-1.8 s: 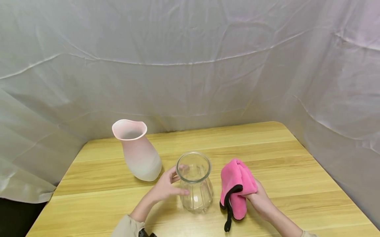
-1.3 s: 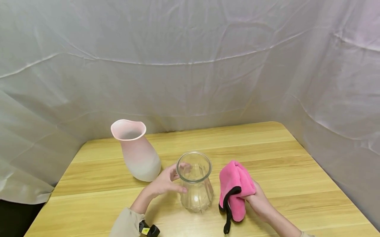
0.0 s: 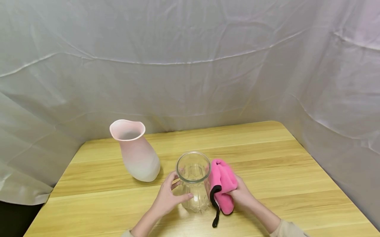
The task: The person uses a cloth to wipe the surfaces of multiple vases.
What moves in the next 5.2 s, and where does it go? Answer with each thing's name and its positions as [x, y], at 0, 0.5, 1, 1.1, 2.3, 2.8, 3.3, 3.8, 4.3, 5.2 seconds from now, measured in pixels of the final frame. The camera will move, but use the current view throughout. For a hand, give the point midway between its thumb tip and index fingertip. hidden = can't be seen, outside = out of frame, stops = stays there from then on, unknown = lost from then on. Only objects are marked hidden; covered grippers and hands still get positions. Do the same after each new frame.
pink cloth with black trim: [223, 185] [220, 179] [222, 164] [223, 164] [221, 179] [221, 183] [220, 183] [219, 174] [222, 168] [220, 183]
right hand: [221, 179] [220, 175] [220, 162] [221, 162] [221, 174] [219, 182] [215, 184] [215, 176] [218, 172] [215, 183]

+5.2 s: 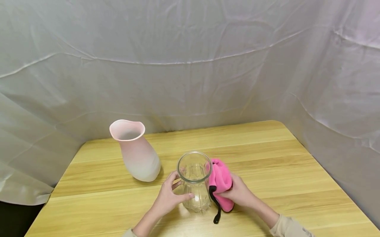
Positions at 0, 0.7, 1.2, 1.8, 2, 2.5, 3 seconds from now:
clear glass vase: [195, 183] [196, 183] [196, 183] [196, 179] [197, 176] [197, 169] [198, 160]
pink cloth with black trim: [220, 183] [225, 184] [232, 180] [239, 179] [241, 179] stops
left hand: [191, 181] [191, 182] [192, 182] [190, 179] [190, 177] [191, 169] [192, 162]
right hand: [215, 183] [220, 182] [229, 178] [237, 179] [239, 179] stops

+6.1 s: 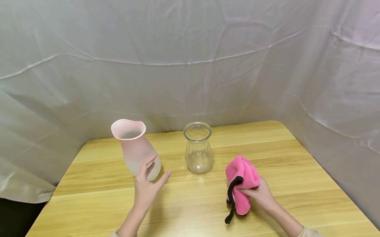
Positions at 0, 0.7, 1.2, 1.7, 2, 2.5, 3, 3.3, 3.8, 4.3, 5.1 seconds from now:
pink and white vase: [137, 151] [137, 151] [137, 151] [138, 151] [137, 151] [141, 153] [148, 159] [153, 165] [163, 173] [174, 181] [181, 185]

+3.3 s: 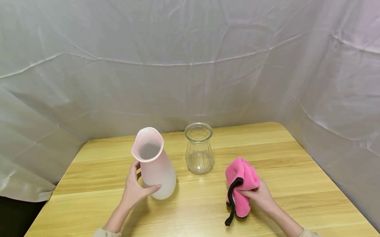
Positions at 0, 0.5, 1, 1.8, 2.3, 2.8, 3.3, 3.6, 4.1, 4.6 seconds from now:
pink and white vase: [154, 165] [164, 173] [175, 181] [182, 185] stops
pink cloth with black trim: [242, 184] [241, 184] [241, 184] [240, 187] [232, 190] [221, 194] [215, 197] [214, 197] [214, 193] [213, 185]
left hand: [153, 171] [162, 179] [172, 187] [178, 191] [176, 192] stops
right hand: [239, 183] [239, 184] [239, 185] [239, 186] [230, 187] [219, 193] [212, 194] [211, 194] [211, 190] [211, 183]

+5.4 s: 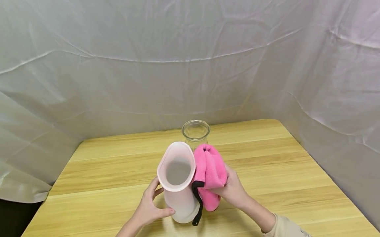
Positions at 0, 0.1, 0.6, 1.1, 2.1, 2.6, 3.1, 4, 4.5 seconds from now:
pink cloth with black trim: [209, 176] [209, 176] [210, 181] [212, 189] [212, 192] [211, 185] [209, 176] [209, 176] [211, 186]
right hand: [207, 177] [208, 177] [208, 179] [209, 186] [209, 188] [211, 181] [210, 174] [207, 174] [209, 184]

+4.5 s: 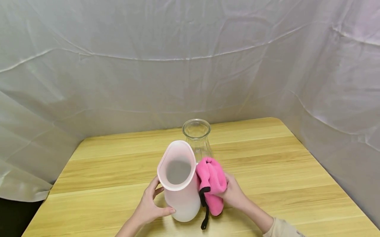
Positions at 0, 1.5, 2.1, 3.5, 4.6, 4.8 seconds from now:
pink and white vase: hidden [180, 182] [177, 180] [174, 174] stops
pink cloth with black trim: [211, 185] [224, 180] [225, 180] [224, 182] [213, 184] [208, 185]
right hand: [209, 183] [225, 175] [224, 177] [225, 180] [211, 180] [206, 181]

